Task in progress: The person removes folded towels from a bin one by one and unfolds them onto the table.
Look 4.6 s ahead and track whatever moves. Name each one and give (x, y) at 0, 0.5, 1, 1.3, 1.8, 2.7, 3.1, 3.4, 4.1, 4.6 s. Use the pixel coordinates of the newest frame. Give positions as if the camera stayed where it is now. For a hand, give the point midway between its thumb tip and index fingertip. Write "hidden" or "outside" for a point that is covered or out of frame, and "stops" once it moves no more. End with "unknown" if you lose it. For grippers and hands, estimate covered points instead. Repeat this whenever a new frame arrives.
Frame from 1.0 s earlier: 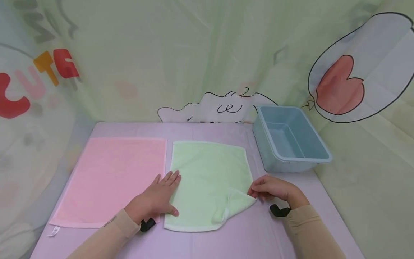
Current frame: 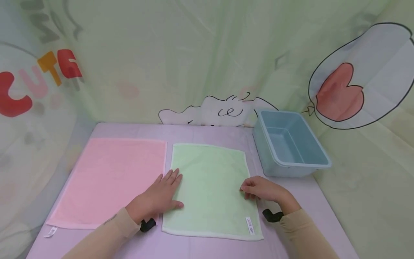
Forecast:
left hand: (193, 189) (199, 168) (207, 159) stops
right hand: (251, 191) (239, 164) (234, 161) (234, 160) (232, 157) (228, 162) (228, 163) (228, 162) (229, 160) (226, 174)

